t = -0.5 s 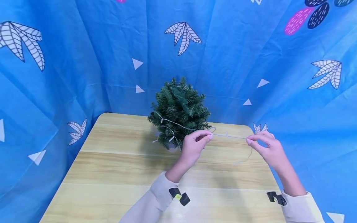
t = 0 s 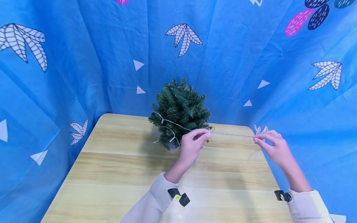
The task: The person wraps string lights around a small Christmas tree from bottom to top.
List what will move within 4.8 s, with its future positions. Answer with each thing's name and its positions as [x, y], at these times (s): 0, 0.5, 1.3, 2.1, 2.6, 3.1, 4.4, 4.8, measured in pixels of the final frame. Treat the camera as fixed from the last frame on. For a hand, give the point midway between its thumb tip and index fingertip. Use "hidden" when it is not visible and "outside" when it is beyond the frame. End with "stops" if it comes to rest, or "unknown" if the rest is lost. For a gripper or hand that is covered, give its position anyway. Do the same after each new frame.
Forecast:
white string lights: [214, 133] [215, 133] [224, 130] [230, 133] [231, 132] [236, 120] [207, 100] [204, 97]
left hand: [209, 133] [210, 134] [218, 130] [243, 108] [242, 104] [246, 93] [219, 60] [207, 57]
right hand: [253, 139] [261, 135] [267, 118] [248, 107] [244, 108] [244, 112] [223, 120] [217, 121]

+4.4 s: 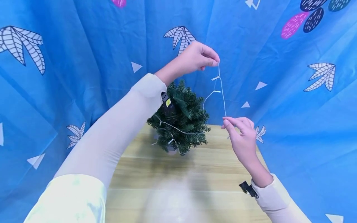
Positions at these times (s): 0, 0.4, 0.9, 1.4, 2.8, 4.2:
white string lights: [205, 102] [202, 99] [202, 99] [199, 102] [193, 105] [193, 102]
left hand: [217, 63] [204, 59] [192, 58] [175, 68] [159, 89] [159, 94]
right hand: [221, 122] [216, 123] [213, 122] [209, 120] [214, 121] [216, 110]

